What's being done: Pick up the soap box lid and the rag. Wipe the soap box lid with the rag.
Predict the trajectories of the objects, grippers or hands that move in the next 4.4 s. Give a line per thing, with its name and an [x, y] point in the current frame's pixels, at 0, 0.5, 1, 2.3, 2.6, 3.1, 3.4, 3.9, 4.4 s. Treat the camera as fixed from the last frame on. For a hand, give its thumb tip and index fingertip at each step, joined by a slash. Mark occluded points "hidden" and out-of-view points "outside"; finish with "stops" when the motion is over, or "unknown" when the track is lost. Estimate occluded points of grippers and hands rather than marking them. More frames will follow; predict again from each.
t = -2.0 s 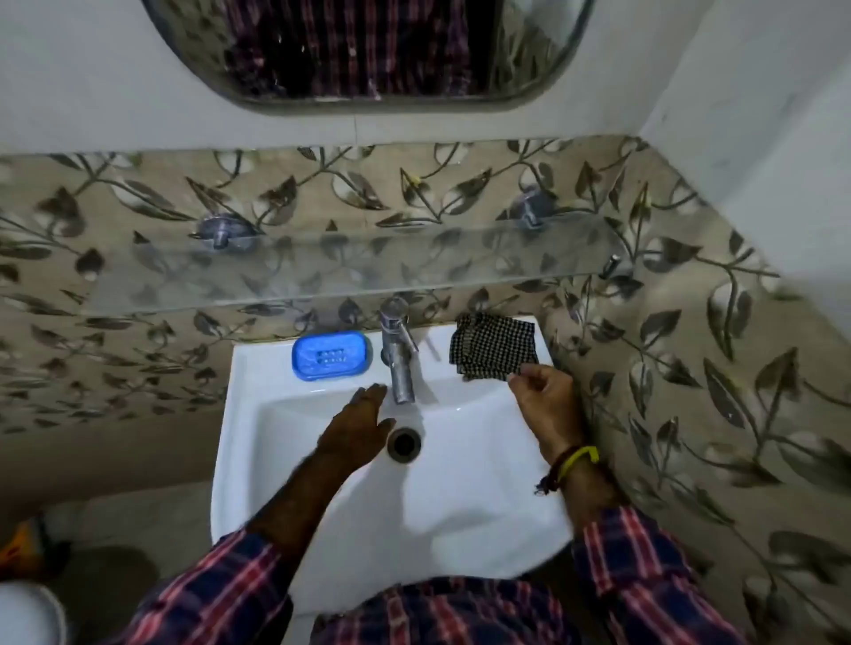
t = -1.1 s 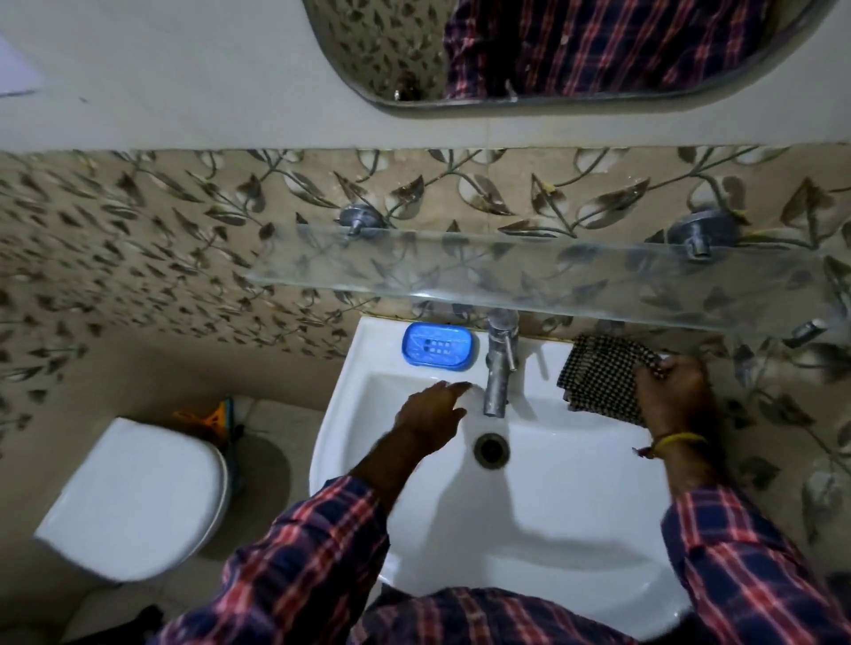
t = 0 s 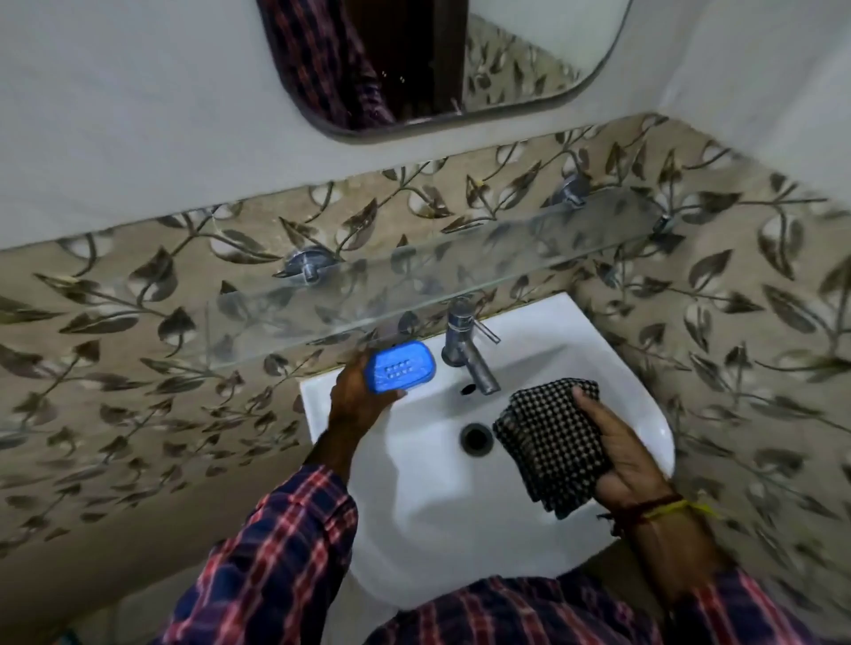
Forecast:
blue soap box lid: [402, 367] [403, 358] [449, 399] [488, 393] [509, 397] [513, 392] [519, 392] [506, 363] [504, 361]
black and white checkered rag: [552, 443] [528, 411] [581, 407] [548, 392] [558, 398] [562, 391] [568, 390] [563, 416] [564, 417]
left hand: [409, 396]/[383, 358] [412, 384]/[375, 338] [463, 422]/[412, 385] [475, 332]/[497, 330] [486, 339]/[511, 328] [497, 330]/[514, 321] [504, 327]/[518, 320] [492, 307]/[514, 302] [489, 305]/[513, 298]
right hand: [567, 394]/[543, 397] [536, 385]/[519, 375] [580, 368]/[554, 366] [513, 345]/[512, 350] [517, 352]/[507, 348] [523, 352]/[511, 341] [530, 350]/[517, 342] [524, 383]/[515, 377] [526, 386]/[525, 382]

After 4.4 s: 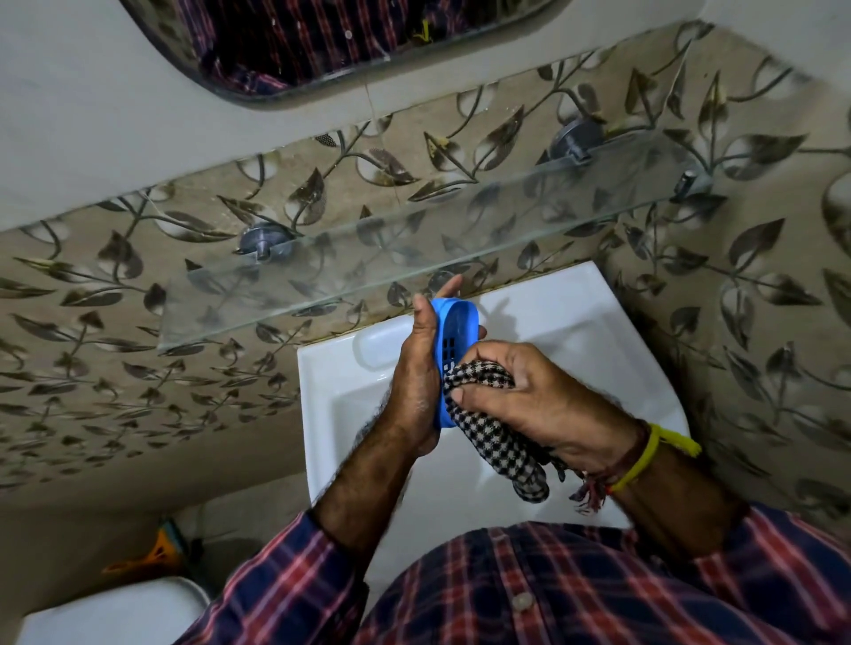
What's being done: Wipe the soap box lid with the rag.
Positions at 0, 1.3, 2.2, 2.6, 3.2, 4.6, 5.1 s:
blue soap box lid: [455, 352] [452, 348] [437, 351] [463, 357] [457, 345] [438, 349] [430, 353]
black and white checkered rag: [493, 428] [480, 410] [474, 414] [509, 421] [516, 421] [481, 417] [475, 418]
left hand: [423, 293]/[469, 282] [431, 278]/[468, 276] [404, 277]/[460, 298] [418, 298]/[454, 296] [447, 339]/[458, 301] [400, 277]/[457, 283] [384, 271]/[453, 294]
right hand: [453, 390]/[451, 385] [460, 407]/[432, 384] [450, 432]/[447, 405] [462, 395]/[467, 388] [465, 374]/[457, 364] [459, 427]/[450, 402] [461, 415]/[452, 402]

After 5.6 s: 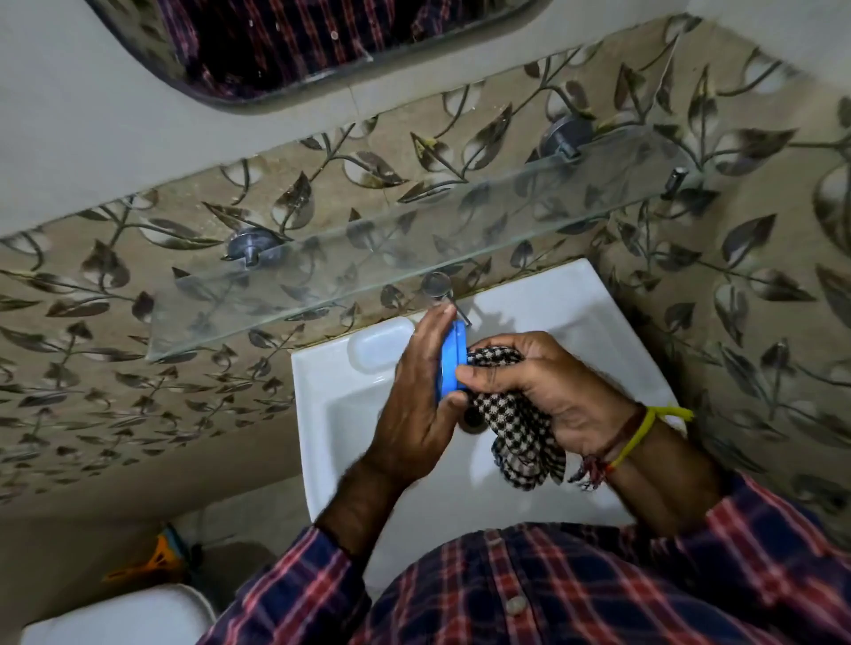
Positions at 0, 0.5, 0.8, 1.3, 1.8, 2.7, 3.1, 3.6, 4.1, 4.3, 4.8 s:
blue soap box lid: [452, 359] [445, 353] [427, 380] [428, 387] [424, 394] [449, 396] [452, 404] [446, 404] [444, 398] [452, 401] [446, 384]
black and white checkered rag: [515, 419] [495, 420] [493, 432] [534, 383] [520, 399] [491, 359] [471, 377] [459, 384] [455, 381] [461, 374] [453, 408]
left hand: [461, 373]/[446, 305] [430, 331]/[447, 310] [371, 325]/[433, 305] [385, 341]/[443, 339] [383, 343]/[447, 352] [406, 343]/[468, 349] [415, 344]/[471, 344] [414, 342]/[472, 343] [413, 336]/[472, 337] [419, 340]/[476, 342] [402, 335]/[473, 340]
right hand: [458, 378]/[452, 370] [445, 367]/[441, 356] [456, 391]/[446, 375] [518, 327]/[473, 341] [505, 361]/[460, 354] [458, 369]/[464, 354] [464, 383]/[449, 339] [448, 392]/[433, 349] [455, 392]/[431, 354] [466, 396]/[441, 361] [465, 425]/[436, 407]

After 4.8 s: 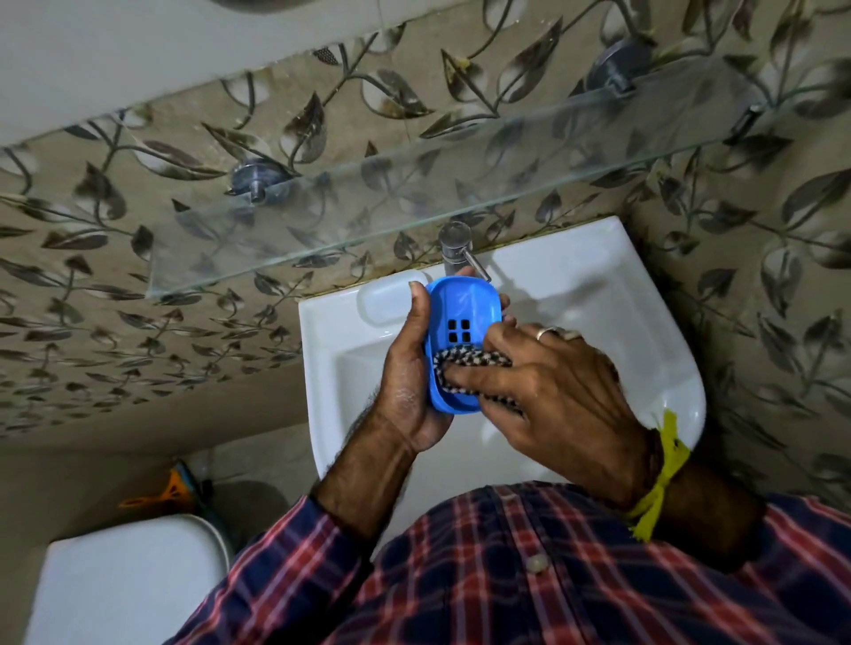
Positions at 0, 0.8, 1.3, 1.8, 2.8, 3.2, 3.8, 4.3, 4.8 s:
blue soap box lid: [463, 340] [455, 335] [453, 323] [455, 328] [450, 340] [454, 336] [442, 335] [445, 338] [441, 331]
black and white checkered rag: [471, 366] [479, 370] [480, 345] [484, 343] [465, 311] [477, 294] [463, 305] [473, 318] [462, 294]
left hand: [419, 285]/[495, 295] [411, 270]/[476, 265] [401, 266]/[472, 263] [402, 271]/[472, 267] [406, 279]/[472, 272] [407, 274]/[465, 266] [407, 276]/[455, 263] [402, 282]/[452, 265] [412, 274]/[446, 254]
right hand: [483, 383]/[452, 364] [497, 384]/[461, 389] [499, 372]/[467, 363] [507, 364]/[475, 356] [482, 352]/[459, 310] [474, 321]/[467, 278] [456, 313]/[454, 273] [461, 322]/[457, 287] [456, 310]/[453, 267]

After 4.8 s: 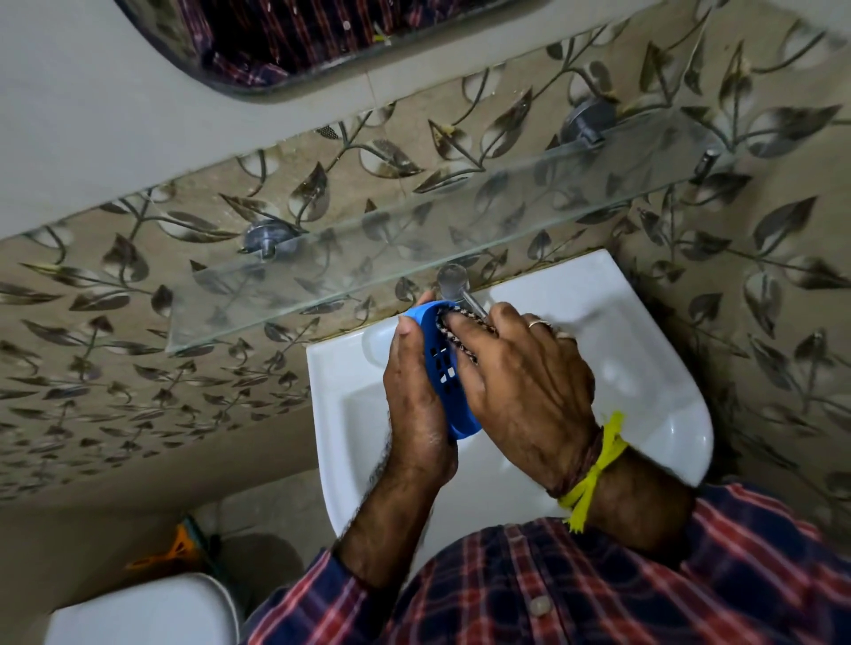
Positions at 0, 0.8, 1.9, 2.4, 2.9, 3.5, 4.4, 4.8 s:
blue soap box lid: [443, 368] [443, 362] [442, 346] [452, 371] [442, 360] [452, 404] [432, 398] [427, 401]
black and white checkered rag: [460, 332] [476, 355] [528, 374] [473, 327] [540, 325] [421, 330] [428, 349] [431, 340]
left hand: [413, 317]/[443, 296] [402, 310]/[449, 298] [405, 289]/[453, 278] [425, 307]/[459, 296] [461, 349]/[449, 318] [456, 358]/[455, 363] [438, 365]/[437, 360] [429, 370]/[429, 360]
right hand: [455, 348]/[450, 308] [493, 380]/[465, 360] [487, 379]/[488, 368] [470, 347]/[462, 317] [512, 331]/[507, 307] [461, 349]/[420, 328] [470, 372]/[422, 343] [476, 352]/[426, 329]

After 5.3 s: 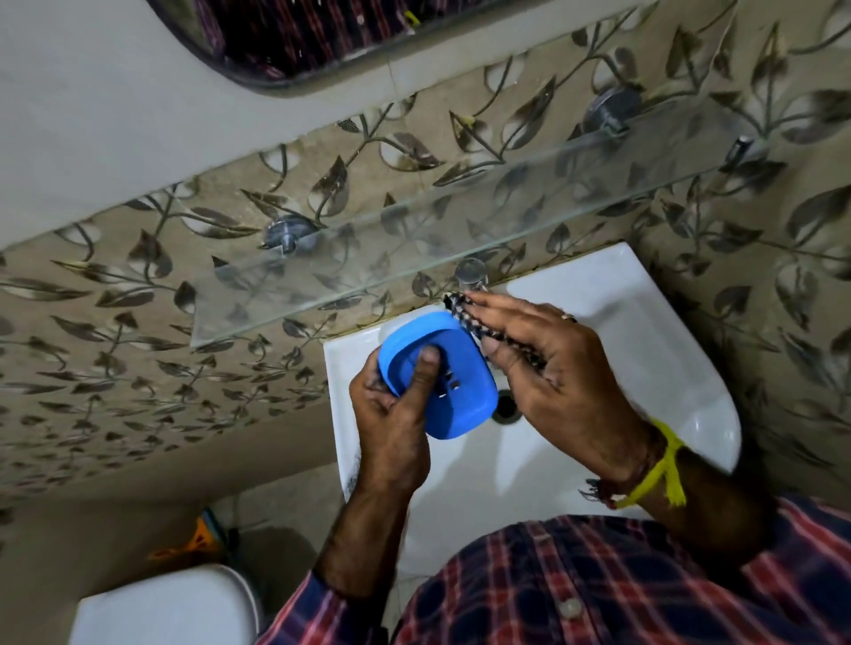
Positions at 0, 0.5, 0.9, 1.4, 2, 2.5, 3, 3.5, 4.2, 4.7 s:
blue soap box lid: [440, 375] [443, 363] [443, 375] [429, 377] [455, 380] [460, 350] [440, 377] [448, 372] [440, 378] [434, 377]
black and white checkered rag: [489, 330] [454, 328] [458, 346] [449, 350] [464, 331] [435, 366] [449, 338] [471, 334] [443, 352] [449, 343]
left hand: [436, 344]/[424, 329] [461, 354]/[458, 351] [452, 368]/[445, 373] [439, 375]/[436, 375] [474, 367]/[459, 363] [443, 376]/[449, 366] [435, 373]/[435, 375] [440, 372]/[436, 382] [459, 368]/[455, 355] [444, 357]/[435, 359]
right hand: [485, 341]/[466, 301] [488, 345]/[454, 315] [494, 349]/[458, 332] [479, 356]/[445, 334] [499, 339]/[464, 320] [477, 371]/[442, 354] [482, 349]/[448, 326] [489, 344]/[465, 315] [489, 350]/[446, 337] [464, 346]/[442, 321]

